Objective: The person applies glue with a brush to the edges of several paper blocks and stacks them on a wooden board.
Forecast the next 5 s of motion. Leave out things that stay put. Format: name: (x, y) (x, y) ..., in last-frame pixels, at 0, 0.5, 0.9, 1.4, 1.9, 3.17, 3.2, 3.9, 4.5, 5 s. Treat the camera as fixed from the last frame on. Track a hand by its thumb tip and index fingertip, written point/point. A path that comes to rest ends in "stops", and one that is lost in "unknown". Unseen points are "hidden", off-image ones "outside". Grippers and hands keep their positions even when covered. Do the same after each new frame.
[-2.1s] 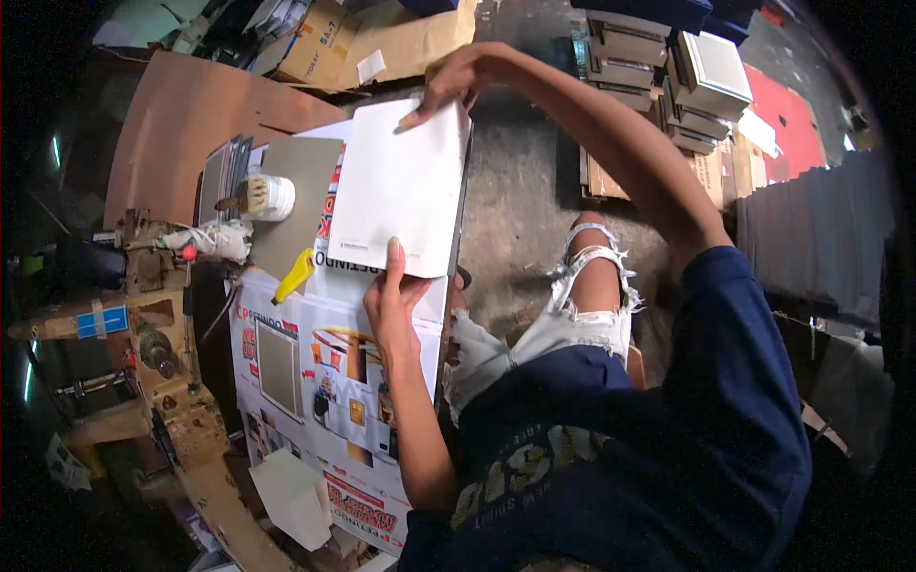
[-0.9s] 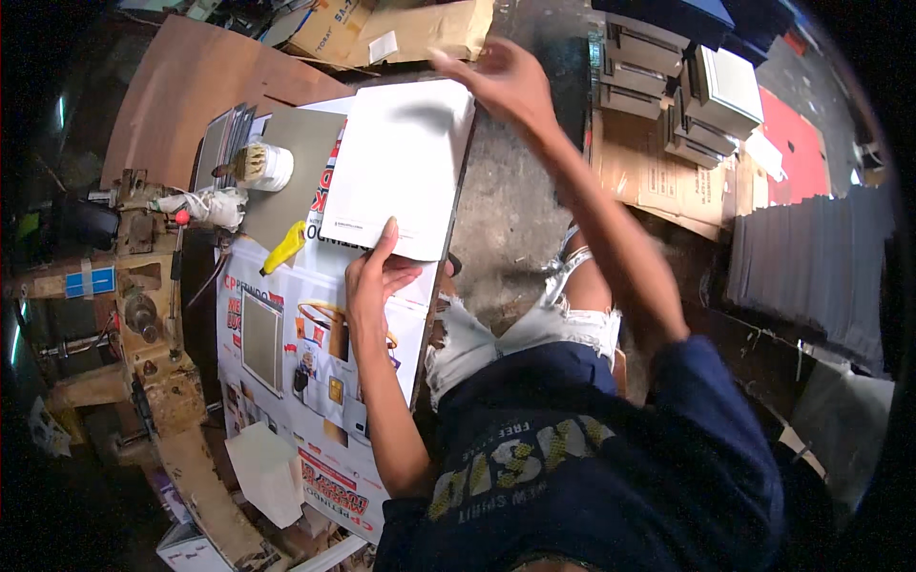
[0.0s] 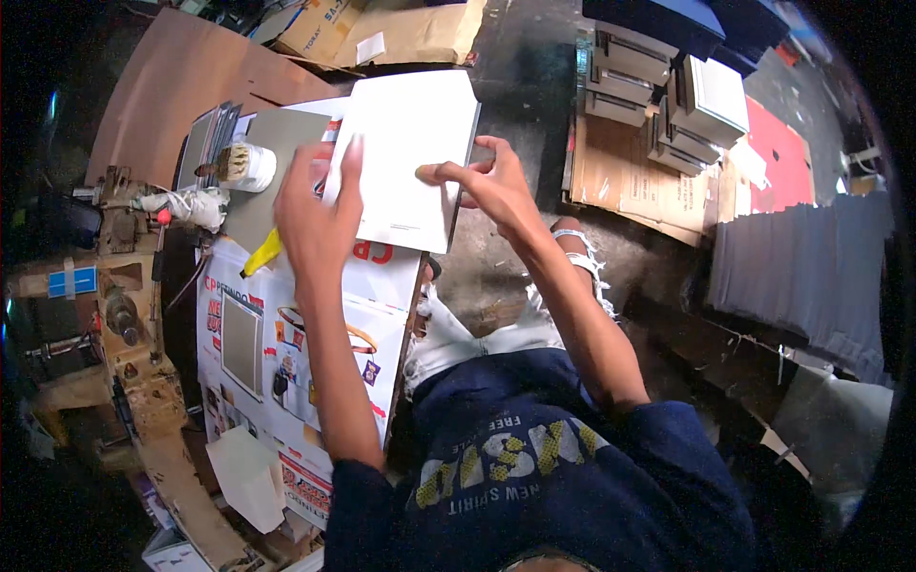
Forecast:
wide glue brush: (219, 167) (219, 167) (219, 167) (219, 167) (219, 167) (225, 143) (222, 141) outside (514, 217) (519, 238)
white plastic glue jar: (253, 169) (253, 169) (253, 169) (253, 169) (253, 169) (278, 154) (277, 151) (240, 174) (255, 164) (255, 164)
left hand: (360, 149)/(336, 157) (419, 135)/(373, 98) (405, 129)/(377, 123) (402, 131)/(372, 128) (373, 129)/(343, 128) (296, 158)/(257, 171) (296, 158)/(257, 172) (258, 172)/(250, 161) (427, 104)/(437, 89) (411, 107)/(426, 86)
right hand: (432, 176)/(482, 147) (436, 169)/(502, 140) (437, 169)/(442, 161) (412, 170)/(442, 163) (458, 148)/(502, 126) (204, 168)/(218, 143) (201, 166)/(214, 140) outside (537, 216)/(535, 210) (538, 233)/(538, 229)

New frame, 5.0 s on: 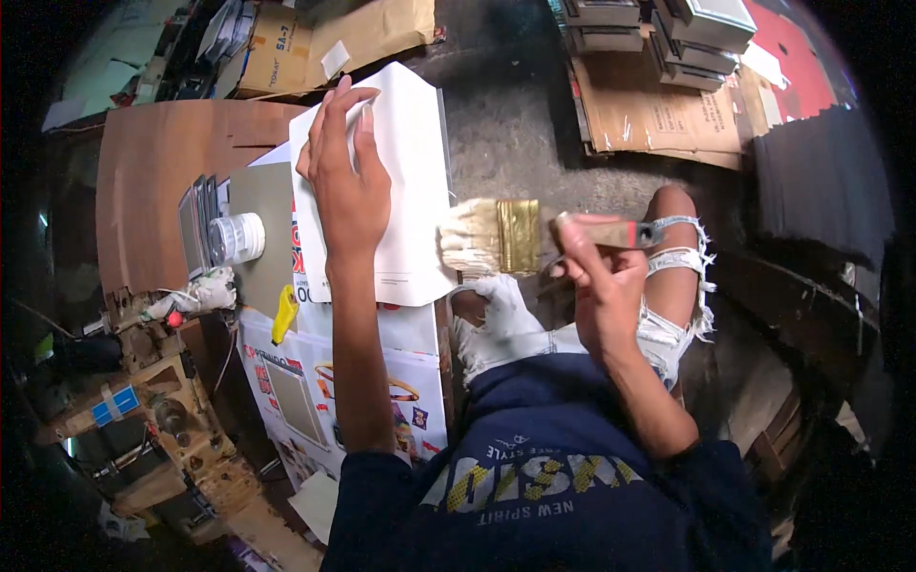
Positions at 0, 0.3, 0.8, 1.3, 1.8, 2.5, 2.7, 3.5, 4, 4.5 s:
wide glue brush: (544, 235) (546, 229) (512, 152) (527, 89) (519, 132) (564, 119) (485, 150) (528, 145) (557, 111) (511, 120)
right hand: (563, 230)/(562, 220) (556, 220)/(559, 211) (528, 141)/(531, 137) (533, 78)/(534, 88) (523, 109)/(528, 113) (562, 128)/(570, 119) (493, 161)/(499, 131) (526, 185)/(523, 160) (539, 148)/(536, 126) (509, 110)/(513, 107)

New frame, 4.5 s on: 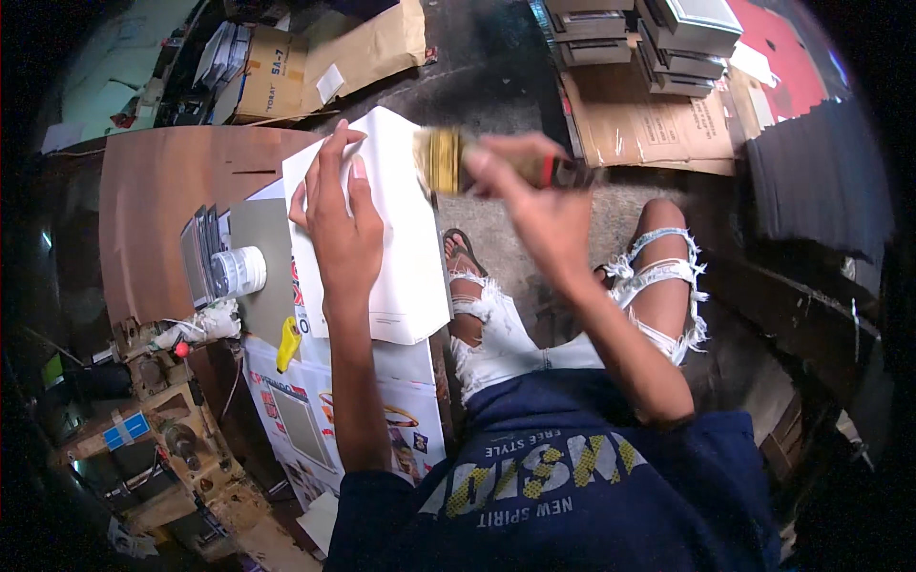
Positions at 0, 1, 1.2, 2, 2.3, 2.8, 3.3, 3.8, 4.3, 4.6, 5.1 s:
wide glue brush: (487, 164) (494, 311) (523, 293) (489, 367) (486, 361) (525, 357) (492, 164) (498, 117) (431, 60) (485, 81) (433, 66)
right hand: (486, 153)/(491, 148) (490, 321)/(488, 293) (517, 314)/(515, 281) (495, 386)/(476, 346) (507, 376)/(479, 340) (523, 368)/(514, 336) (479, 205)/(479, 174) (484, 101)/(489, 99) (418, 38)/(448, 57) (472, 56)/(485, 70) (425, 46)/(454, 52)

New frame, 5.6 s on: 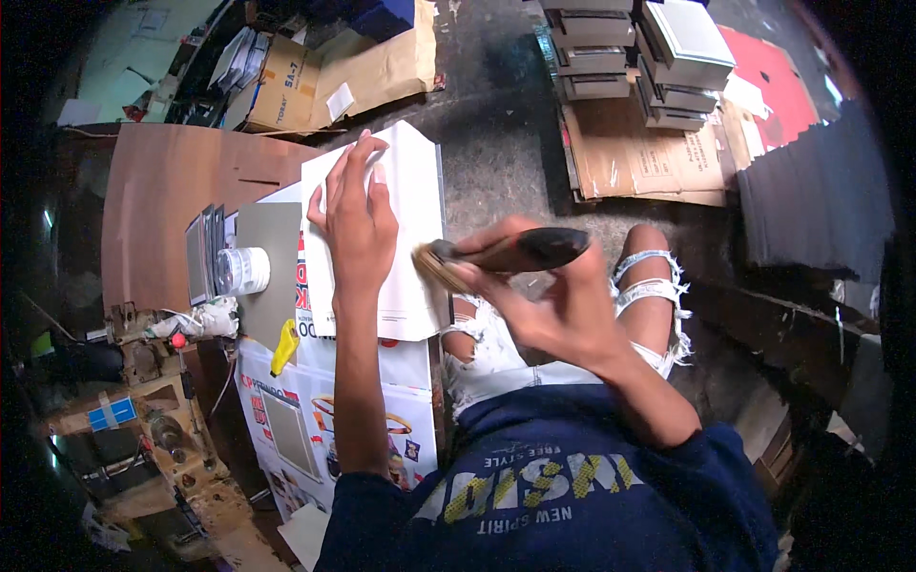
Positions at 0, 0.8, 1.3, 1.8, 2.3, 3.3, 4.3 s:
wide glue brush: (479, 260) (479, 242) (552, 151) (520, 185) (514, 132) (222, 251) (189, 332)
left hand: (380, 178)/(380, 144) (380, 171)/(383, 135) (382, 167)/(386, 136) (388, 143)/(390, 115) (308, 205)/(327, 189) (337, 321)/(364, 311) (340, 317)/(369, 309)
right hand: (471, 245)/(477, 234) (458, 263)/(464, 248) (521, 174)/(524, 161) (484, 226)/(493, 214) (407, 253)/(396, 159) (208, 234)/(209, 220) (97, 337)/(77, 309)

